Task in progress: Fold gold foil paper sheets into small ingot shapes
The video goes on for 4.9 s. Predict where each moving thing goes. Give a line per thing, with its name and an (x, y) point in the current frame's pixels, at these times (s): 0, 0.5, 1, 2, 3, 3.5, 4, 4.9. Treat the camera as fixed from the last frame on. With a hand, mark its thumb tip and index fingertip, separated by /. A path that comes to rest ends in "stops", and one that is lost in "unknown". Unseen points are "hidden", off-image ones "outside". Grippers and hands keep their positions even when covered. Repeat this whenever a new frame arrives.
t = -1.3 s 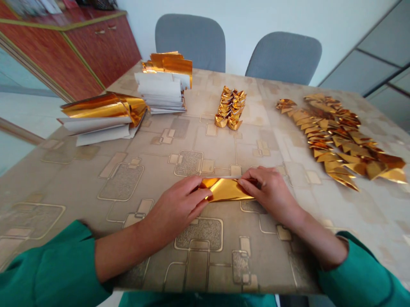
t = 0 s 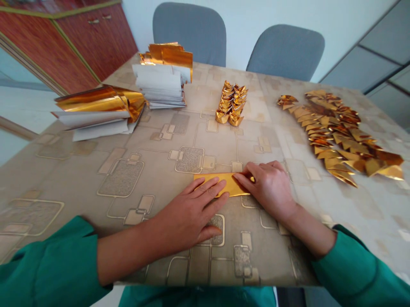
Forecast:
gold foil paper sheet: (225, 183) (227, 182) (227, 185) (226, 185) (221, 186) (217, 192) stops
left hand: (221, 233)/(228, 198) (220, 229)/(229, 196) (205, 227)/(222, 197) (222, 223)/(219, 201) (206, 195)/(206, 196) (205, 193)/(204, 194) (210, 189)/(202, 185) (210, 190)/(208, 187)
right hand: (237, 173)/(247, 177) (233, 209)/(231, 200) (250, 210)/(246, 199) (252, 208)/(247, 198) (226, 201)/(232, 198) (221, 202)/(230, 205) (226, 196)/(232, 208) (227, 196)/(225, 196)

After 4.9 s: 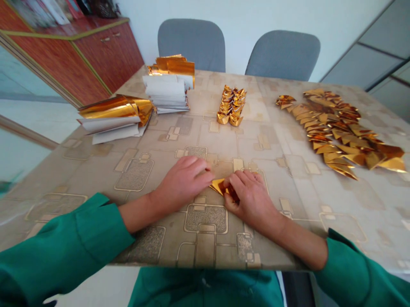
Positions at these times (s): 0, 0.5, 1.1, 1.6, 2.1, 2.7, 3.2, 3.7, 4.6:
gold foil paper sheet: (218, 186) (219, 184) (223, 185) (234, 185) (233, 180) (229, 178) (233, 173) (229, 172) (225, 170)
left hand: (213, 184)/(211, 182) (203, 195)/(215, 191) (215, 203)/(226, 197) (212, 192)/(224, 191) (217, 189)/(227, 186) (225, 200)/(223, 180) (225, 192)/(218, 194) (221, 197)/(216, 194) (211, 193)/(217, 188)
right hand: (229, 190)/(227, 189) (229, 192)/(227, 189) (229, 192)/(229, 188) (254, 202)/(248, 197) (253, 194)/(243, 189) (238, 203)/(232, 198) (230, 197)/(227, 196) (230, 193)/(230, 194) (224, 182)/(232, 185)

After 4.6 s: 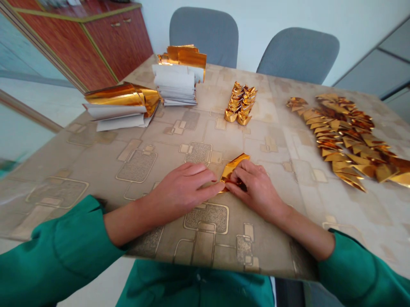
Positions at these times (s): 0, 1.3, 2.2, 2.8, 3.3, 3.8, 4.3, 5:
gold foil paper sheet: (229, 170) (233, 171) (233, 175) (230, 178) (226, 182) (229, 182) (227, 177) (228, 175)
left hand: (213, 192)/(220, 188) (218, 202)/(228, 193) (206, 216)/(218, 197) (225, 193)/(213, 194) (222, 188)/(229, 166) (221, 181)/(219, 185) (219, 192)/(221, 190) (220, 193)/(226, 184)
right hand: (226, 182)/(235, 186) (237, 187)/(235, 190) (246, 199)/(244, 199) (241, 157)/(239, 162) (239, 170)/(238, 172) (244, 184)/(244, 193) (235, 180)/(235, 183) (229, 173)/(235, 174)

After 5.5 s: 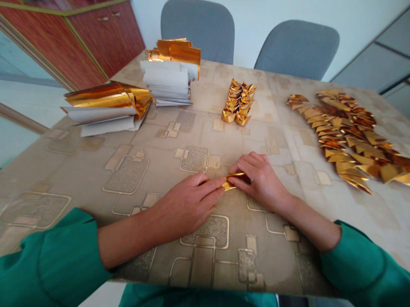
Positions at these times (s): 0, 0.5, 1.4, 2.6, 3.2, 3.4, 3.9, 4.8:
right hand: (229, 178)/(234, 176) (229, 178)/(233, 177) (234, 181)/(232, 178) (232, 181)/(228, 176) (237, 188)/(231, 178) (239, 188)/(232, 177) (242, 209)/(231, 189) (232, 177)/(229, 174)

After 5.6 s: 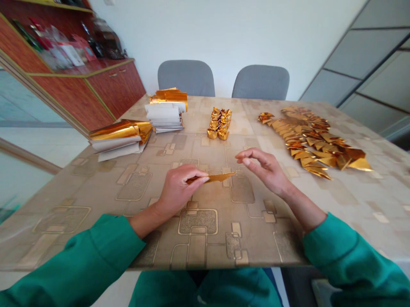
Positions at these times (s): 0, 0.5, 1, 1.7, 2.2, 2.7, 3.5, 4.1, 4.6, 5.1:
gold foil paper sheet: (213, 177) (218, 183) (220, 186) (209, 172) (204, 175) (206, 176) (205, 176) (205, 178) (205, 176) (208, 179)
left hand: (209, 177)/(209, 181) (211, 183)/(215, 182) (209, 186)/(222, 176) (214, 183)/(222, 182) (202, 170)/(204, 171) (208, 177)/(209, 176) (208, 176)/(207, 174) (214, 183)/(213, 183) (213, 184)/(216, 180) (217, 185)/(222, 190)
right hand: (238, 164)/(235, 163) (224, 180)/(225, 184) (231, 179)/(231, 182) (225, 178)/(223, 181) (221, 184)/(214, 182) (221, 184)/(215, 172) (221, 184)/(214, 179) (214, 191)/(214, 187) (215, 182)/(221, 188) (217, 185)/(222, 191)

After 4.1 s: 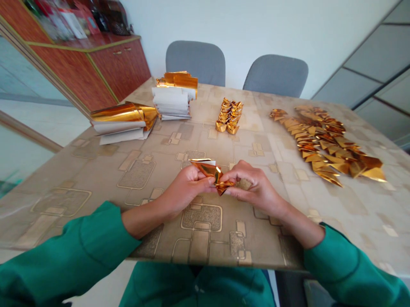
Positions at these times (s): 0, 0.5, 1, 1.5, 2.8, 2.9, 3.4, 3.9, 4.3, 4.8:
gold foil paper sheet: (213, 174) (214, 171) (216, 175) (215, 175) (214, 167) (214, 166) (213, 170) (212, 168) (213, 167) (209, 166)
left hand: (223, 180)/(222, 179) (223, 181)/(225, 177) (226, 183)/(231, 188) (226, 184)/(231, 186) (219, 173)/(217, 171) (219, 174)/(218, 172) (220, 177)/(218, 174) (217, 173)/(212, 170) (218, 174)/(215, 170) (214, 170)/(211, 165)
right hand: (222, 188)/(222, 184) (225, 179)/(230, 185) (225, 182)/(230, 189) (219, 187)/(227, 186) (225, 179)/(230, 176) (225, 179)/(229, 180) (223, 181)/(227, 185) (221, 180)/(226, 183) (223, 179)/(227, 183) (219, 185)/(224, 182)

